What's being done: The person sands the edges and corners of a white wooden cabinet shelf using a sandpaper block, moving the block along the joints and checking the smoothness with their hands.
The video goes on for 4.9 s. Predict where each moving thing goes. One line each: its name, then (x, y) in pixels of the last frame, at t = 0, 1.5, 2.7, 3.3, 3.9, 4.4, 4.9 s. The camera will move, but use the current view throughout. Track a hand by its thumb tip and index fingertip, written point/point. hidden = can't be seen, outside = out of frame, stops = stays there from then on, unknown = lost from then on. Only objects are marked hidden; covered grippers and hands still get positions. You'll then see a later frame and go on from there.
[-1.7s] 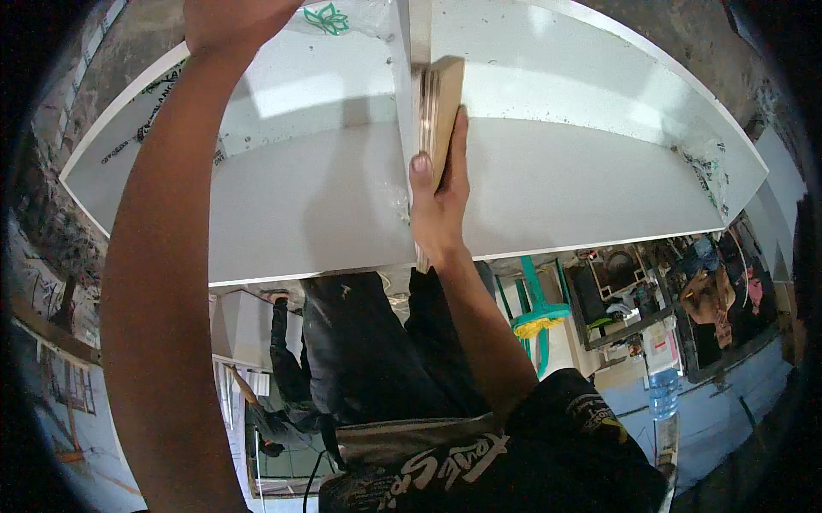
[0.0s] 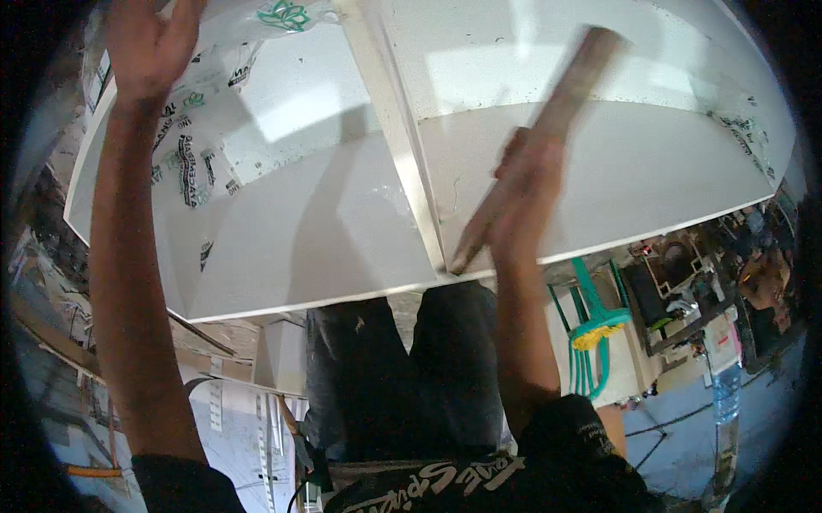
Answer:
wooden sanding block with red-brown sandpaper: (537, 147) (582, 234) (582, 218) (581, 216) (580, 212) (569, 204) (590, 230)
right hand: (547, 141)/(529, 116) (650, 253)/(624, 192) (632, 234)/(604, 181) (626, 230)/(594, 180) (618, 220)/(588, 178) (610, 206)/(580, 171) (575, 239)/(595, 203)

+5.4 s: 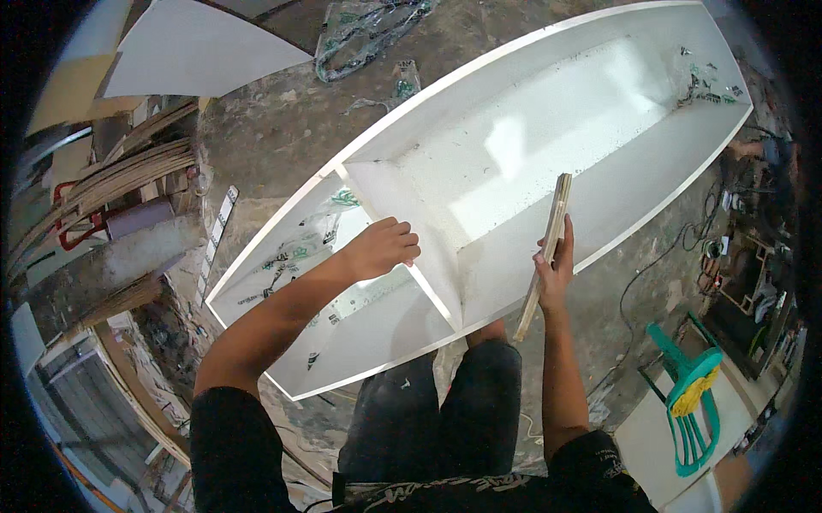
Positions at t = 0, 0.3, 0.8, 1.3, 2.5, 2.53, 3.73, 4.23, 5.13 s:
wooden sanding block with red-brown sandpaper: (546, 256) (533, 253) (533, 248) (523, 242) (529, 241) (529, 241) (529, 246) (531, 246) (532, 262)
left hand: (407, 262)/(408, 259) (396, 253)/(395, 254) (399, 252)/(400, 250) (387, 350)/(397, 307) (430, 305)/(425, 278) (432, 308)/(430, 282) (427, 308)/(432, 293) (427, 323)/(434, 297) (381, 261)/(390, 250)
right hand: (535, 255)/(569, 217) (525, 252)/(557, 214) (525, 246)/(563, 211) (512, 242)/(552, 210) (521, 240)/(554, 209) (523, 240)/(557, 209) (518, 243)/(555, 213) (519, 244)/(555, 214) (532, 251)/(560, 218)

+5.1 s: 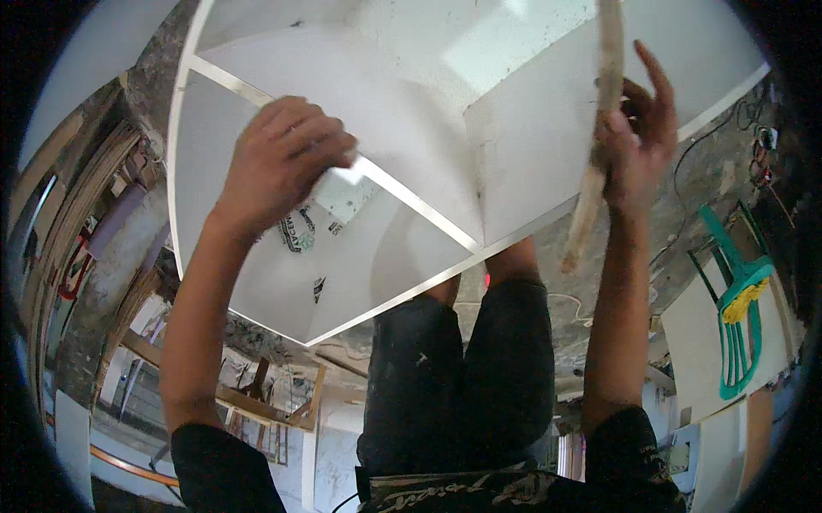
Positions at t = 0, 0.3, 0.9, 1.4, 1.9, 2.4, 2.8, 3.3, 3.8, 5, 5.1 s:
wooden sanding block with red-brown sandpaper: (604, 128) (624, 145) (636, 141) (631, 139) (388, 103) (180, 160) (177, 157) (181, 146) (186, 143) (245, 98) (242, 95)
left hand: (338, 159)/(346, 138) (358, 188)/(375, 171) (299, 148)/(315, 128) (240, 99)/(244, 85) (317, 134)/(311, 93) (119, 137)/(139, 123) (124, 139)/(150, 132) (139, 126)/(159, 130) (154, 133)/(169, 127) (240, 119)/(224, 96) (240, 118)/(223, 101)
right hand: (603, 107)/(642, 55) (627, 127)/(658, 61) (641, 157)/(665, 71) (636, 153)/(663, 76) (384, 186)/(456, 41) (378, 175)/(395, 109) (337, 134)/(350, 54) (352, 140)/(360, 56) (347, 130)/(354, 48) (330, 109)/(330, 33) (283, 66)/outside

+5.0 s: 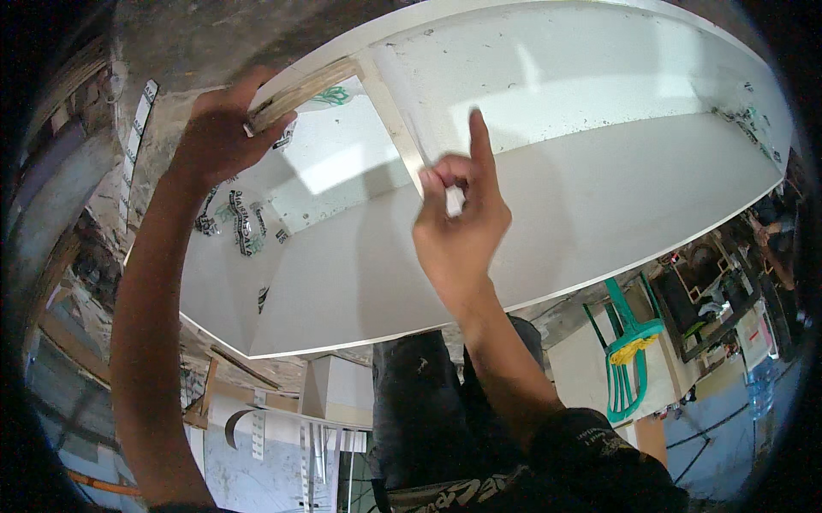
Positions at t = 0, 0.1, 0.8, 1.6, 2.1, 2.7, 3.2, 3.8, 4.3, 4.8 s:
wooden sanding block with red-brown sandpaper: (302, 95) (303, 90) (315, 87) (308, 82) (307, 76) (303, 79) (307, 75) (319, 82) (325, 89) (327, 85)
right hand: (427, 177)/(472, 118) (405, 111)/(455, 43) (436, 169)/(475, 106) (462, 239)/(491, 196) (451, 203)/(488, 146) (460, 236)/(502, 189) (444, 200)/(493, 149) (444, 188)/(496, 135) (468, 249)/(473, 233) (452, 202)/(456, 199)

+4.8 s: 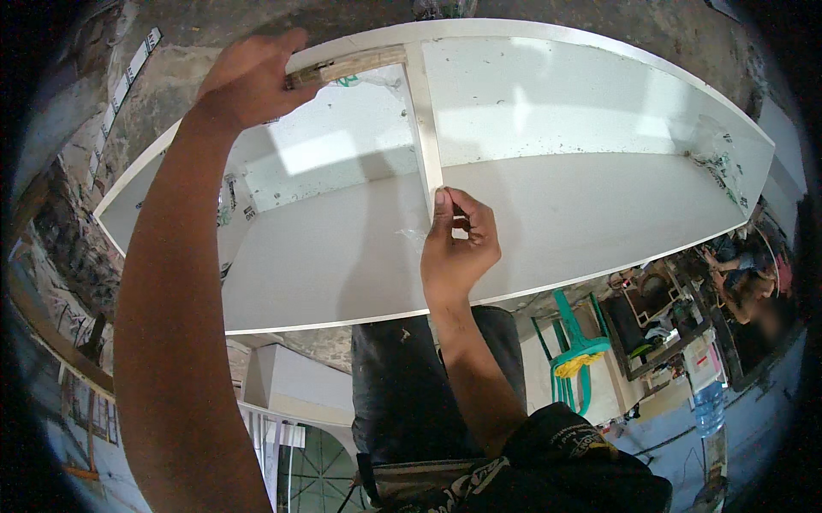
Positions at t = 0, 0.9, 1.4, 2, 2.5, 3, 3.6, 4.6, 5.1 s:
wooden sanding block with red-brown sandpaper: (345, 65) (348, 65) (348, 63) (345, 68) (347, 68) (333, 61) (302, 61) (285, 56) (297, 40)
left hand: (312, 81)/(299, 41) (312, 81)/(308, 40) (309, 83)/(304, 47) (303, 84)/(305, 44) (302, 84)/(306, 38) (300, 80)/(299, 36) (295, 81)/(292, 44) (282, 77)/(272, 51) (291, 61)/(297, 9)
right hand: (442, 195)/(447, 193) (440, 168)/(447, 169) (428, 61)/(427, 72) (405, 81)/(426, 84) (441, 206)/(448, 199) (446, 265)/(452, 258) (424, 183)/(430, 178) (413, 191)/(423, 176) (405, 207)/(420, 184)

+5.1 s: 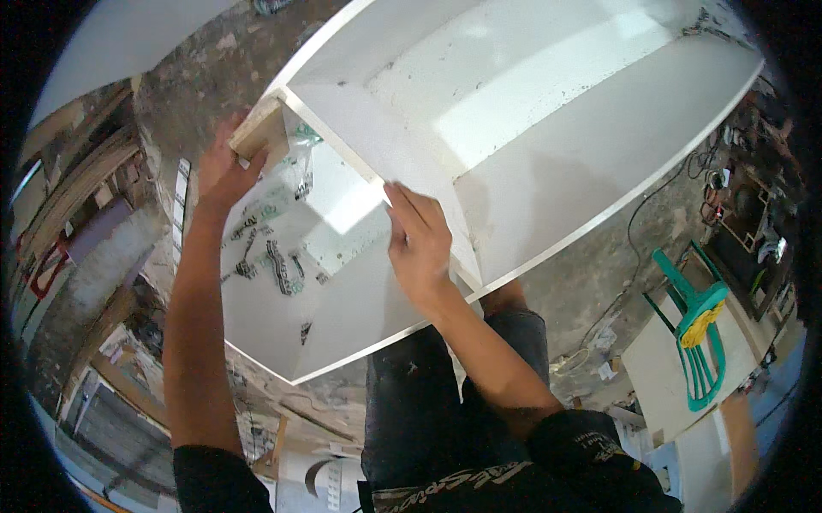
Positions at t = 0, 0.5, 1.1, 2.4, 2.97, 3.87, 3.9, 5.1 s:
wooden sanding block with red-brown sandpaper: (259, 132) (257, 142) (361, 323) (587, 234) (582, 232) stops
left hand: (264, 147)/(246, 113) (257, 149)/(240, 121) (363, 327)/(347, 274) (356, 207)/(369, 192) (370, 231)/(386, 213) (341, 202)/(367, 184) (343, 204)/(369, 186) (333, 218)/(357, 200)
right hand: (396, 215)/(387, 188) (417, 243)/(421, 218) (389, 344)/(418, 271) (600, 253)/(546, 232) stops

